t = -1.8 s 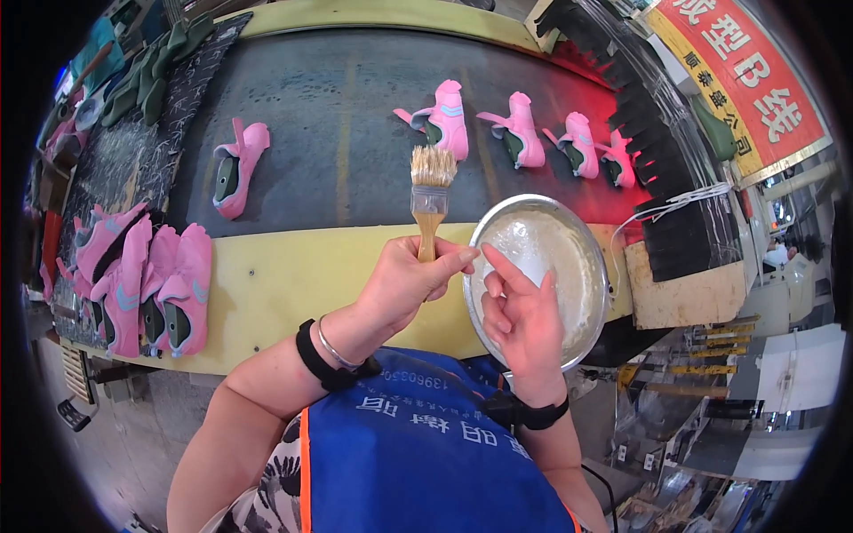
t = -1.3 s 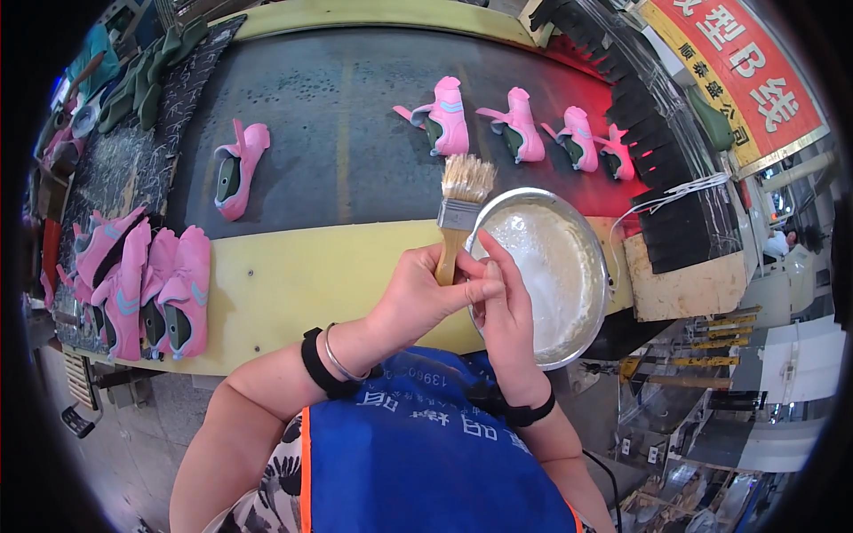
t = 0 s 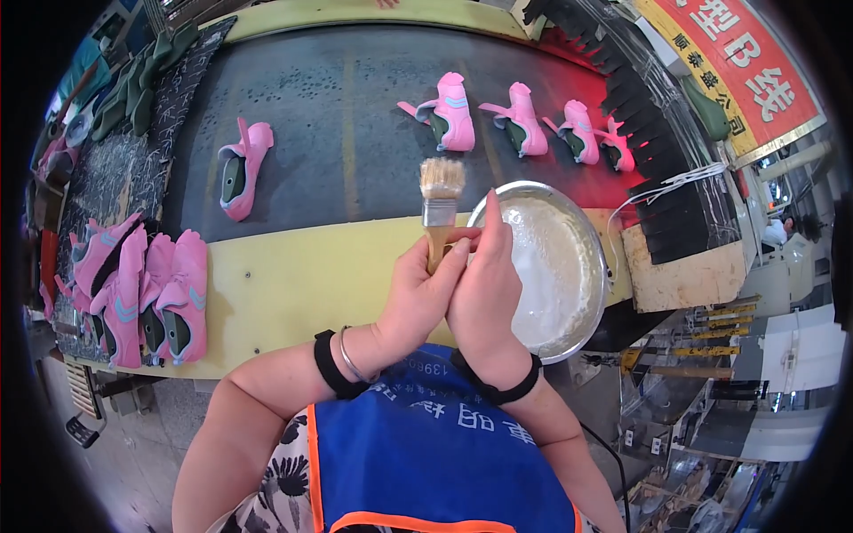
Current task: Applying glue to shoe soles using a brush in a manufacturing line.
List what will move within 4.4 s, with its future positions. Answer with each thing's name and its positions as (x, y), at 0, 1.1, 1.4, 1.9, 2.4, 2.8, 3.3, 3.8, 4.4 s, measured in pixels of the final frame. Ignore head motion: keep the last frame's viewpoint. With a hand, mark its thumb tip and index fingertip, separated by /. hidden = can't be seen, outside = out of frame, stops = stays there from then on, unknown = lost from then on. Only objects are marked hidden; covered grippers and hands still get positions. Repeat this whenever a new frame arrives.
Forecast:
wooden-handled glue brush: (439, 215) (462, 230) (481, 247) (504, 274) (604, 317) (637, 324) (553, 299) (580, 298) (588, 300)
pink shoe upper: (244, 169) (244, 169) (244, 169) (244, 169) (244, 169) (275, 160) (347, 256) (353, 253) (385, 277)
left hand: (475, 253)/(473, 226) (390, 216)/(463, 238) (416, 223)/(486, 254) (463, 236)/(504, 291) (387, 183)/(379, 178) (283, 185)/(247, 173) (312, 264)/(319, 266) (332, 287)/(318, 221) (355, 304)/(359, 261)
right hand: (456, 246)/(497, 195) (448, 268)/(455, 272) (474, 269)/(471, 283) (519, 316)/(517, 300) (590, 320)/(594, 308) (651, 329)/(650, 319) (548, 296)/(556, 297) (571, 296)/(577, 295) (577, 293)/(583, 294)

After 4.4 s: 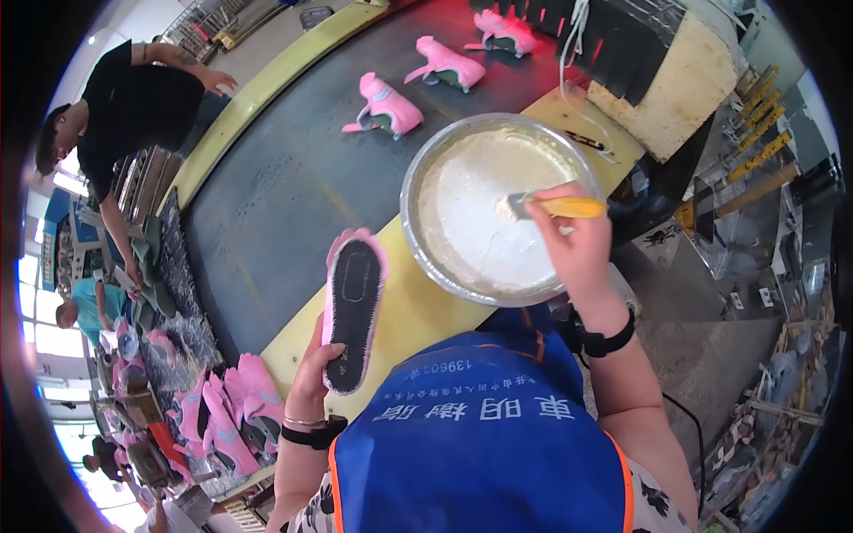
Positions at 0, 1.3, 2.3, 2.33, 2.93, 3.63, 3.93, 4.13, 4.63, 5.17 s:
wooden-handled glue brush: (546, 207) (532, 230) (512, 222) (510, 226) (484, 253) (506, 201) (502, 236) (532, 187) (520, 210) (583, 208)
pink shoe upper: (352, 310) (427, 318) (421, 284) (420, 281) (409, 270) (416, 283) (384, 235) (382, 212) (384, 201) (341, 148)
left hand: (341, 345)/(342, 305) (392, 342)/(420, 295) (403, 333)/(398, 269) (401, 329)/(397, 267) (398, 317)/(388, 259) (391, 331)/(395, 265) (367, 277)/(367, 228) (364, 257)/(364, 205) (364, 227)/(367, 196) (367, 167)/(333, 150)
right hand: (527, 209)/(537, 204) (514, 231)/(521, 229) (496, 213)/(513, 220) (493, 219)/(510, 226) (466, 247)/(485, 252) (490, 194)/(505, 195) (490, 233)/(502, 236) (512, 186)/(522, 184) (506, 208)/(514, 210) (577, 199)/(584, 200)

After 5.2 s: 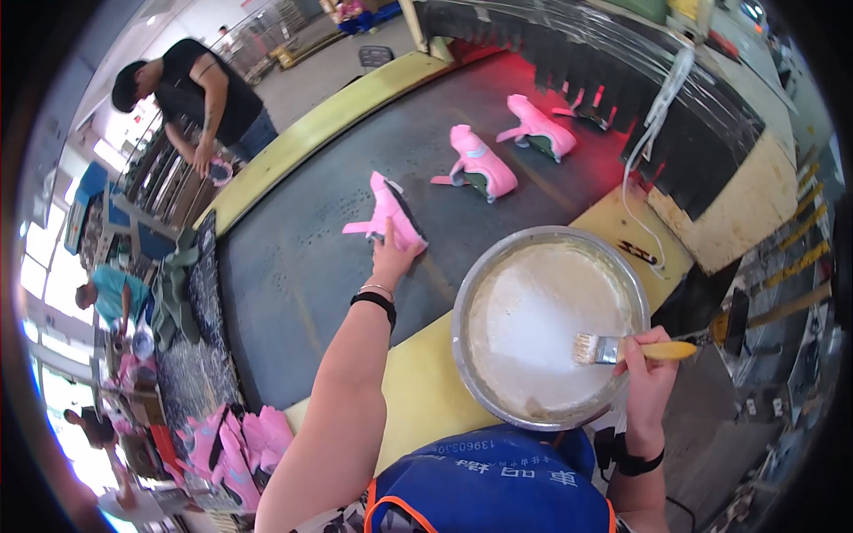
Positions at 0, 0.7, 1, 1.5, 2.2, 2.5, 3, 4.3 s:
wooden-handled glue brush: (632, 350) (622, 323) (592, 335) (602, 340) (574, 336) (603, 335) (566, 421) (584, 362)
pink shoe upper: (393, 216) (429, 191) stops
pink shoe upper: (276, 434) (290, 443) (287, 439) (427, 404) (401, 391) (437, 415) (507, 441) (514, 453)
left hand: (419, 244)/(386, 219) (292, 446)/(257, 451) (307, 447)/(272, 446) (429, 425)/(396, 400) (397, 419)/(383, 376) (405, 444)/(418, 391) (472, 444)/(495, 397) (458, 458)/(477, 393)
right hand: (628, 341)/(634, 343) (628, 314)/(625, 313) (599, 324)/(600, 325) (604, 332)/(605, 333) (567, 342)/(580, 333) (587, 340)/(599, 328) (559, 424)/(564, 418) (578, 357)/(588, 361)

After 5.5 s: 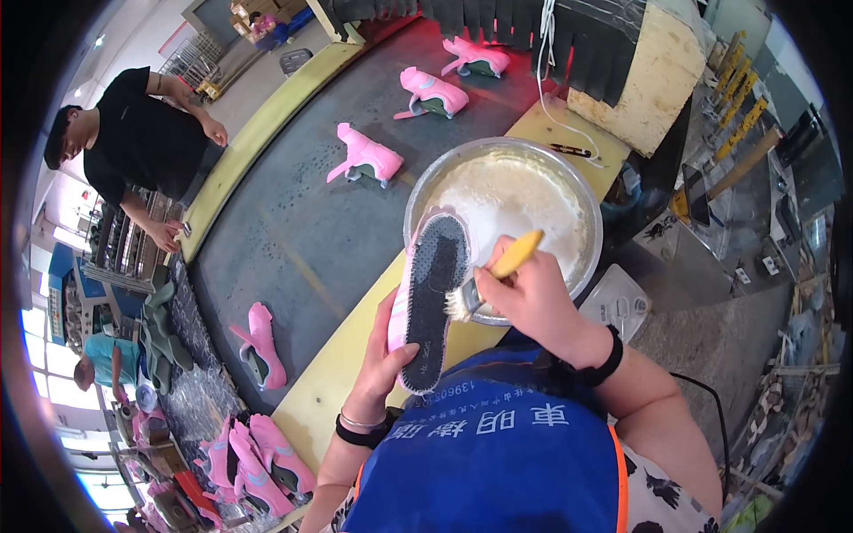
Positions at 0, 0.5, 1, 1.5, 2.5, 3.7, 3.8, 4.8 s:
wooden-handled glue brush: (490, 277) (502, 236) (546, 241) (589, 235) (538, 238) (533, 241) (533, 239) (481, 291)
pink shoe upper: (429, 301) (428, 297) (388, 236) (328, 196) stops
pink shoe upper: (261, 346) (261, 346) (261, 346) (261, 346) (304, 321) (348, 338) (349, 338) (404, 356)
left hand: (417, 349)/(411, 288) (406, 357)/(408, 294) (367, 302)/(370, 267) (350, 223)/(319, 209) (309, 340)/(309, 341) (349, 362)/(341, 337) (349, 365)/(343, 336) (382, 370)/(409, 331)
right hand: (480, 270)/(496, 276) (492, 232)/(508, 231) (538, 243)/(541, 236) (578, 230)/(586, 231) (528, 238)/(536, 235) (511, 250)/(519, 245) (513, 248)/(521, 242) (476, 302)/(467, 295)

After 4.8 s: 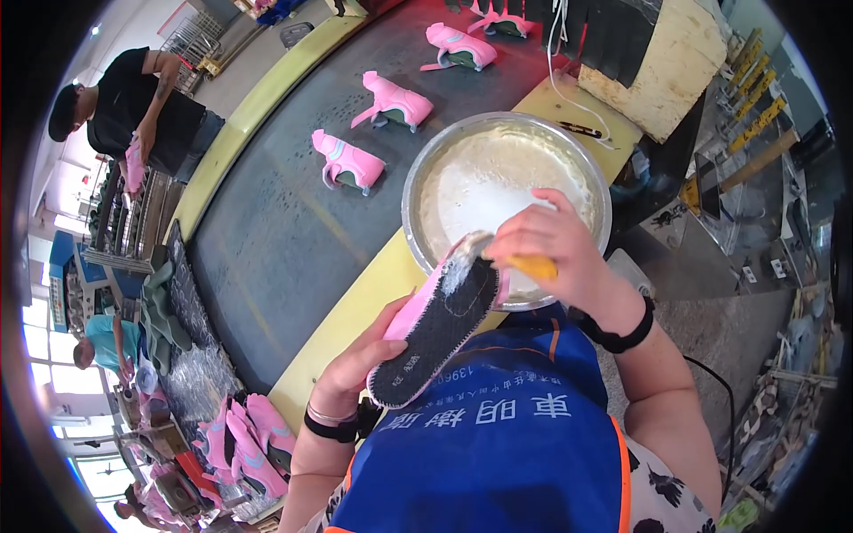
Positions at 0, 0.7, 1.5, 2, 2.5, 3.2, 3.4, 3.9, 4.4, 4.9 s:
wooden-handled glue brush: (510, 257) (513, 242) (506, 244) (492, 259) (470, 280) (600, 208) (605, 215) (629, 186) (598, 153) (618, 162)
pink shoe upper: (433, 324) (432, 330) (425, 313) (418, 302) (417, 304) (319, 255) (303, 210) (324, 178) stops
left hand: (401, 342)/(426, 301) (391, 358)/(416, 306) (393, 362)/(398, 294) (392, 350)/(383, 284) (389, 361)/(381, 289) (306, 267)/(305, 252) (307, 223)/(284, 218) (324, 294)/(293, 287) (271, 424)/(246, 432) (251, 428)/(231, 435)
right hand: (504, 269)/(496, 261) (500, 242)/(510, 241) (492, 240)/(508, 249) (479, 258)/(496, 268) (457, 279)/(479, 283) (599, 199)/(596, 199) (601, 205)/(598, 205) (640, 178)/(630, 167) (604, 144)/(597, 143) (626, 152)/(614, 143)

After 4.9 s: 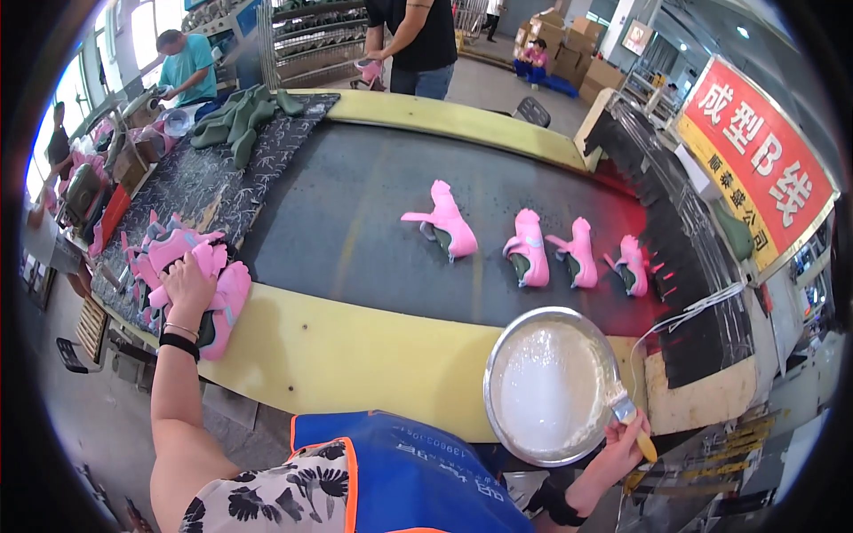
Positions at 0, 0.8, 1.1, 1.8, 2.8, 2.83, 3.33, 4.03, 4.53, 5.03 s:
wooden-handled glue brush: (630, 421) (590, 432) (556, 413) (579, 414) (564, 409) (565, 410) (576, 413) (557, 410) (541, 403) (569, 395)
pink shoe upper: (197, 277) (417, 373) (413, 367) (508, 399) (515, 417) (516, 417) (514, 414) (505, 399) (501, 398) (493, 405)
left hand: (211, 277)/(191, 258) (390, 384)/(399, 334) (367, 401)/(376, 343) (455, 395)/(470, 380) (458, 412)/(478, 400) (458, 412)/(478, 399) (453, 417)/(474, 390) (448, 408)/(472, 369) (442, 409)/(470, 366) (428, 409)/(456, 377)
right hand: (642, 420)/(638, 410) (584, 425)/(587, 426) (550, 412)/(558, 410) (568, 413)/(578, 408) (550, 408)/(558, 404) (553, 407)/(560, 405) (567, 402)/(570, 410) (549, 399)/(550, 411) (535, 395)/(537, 408) (565, 387)/(569, 394)

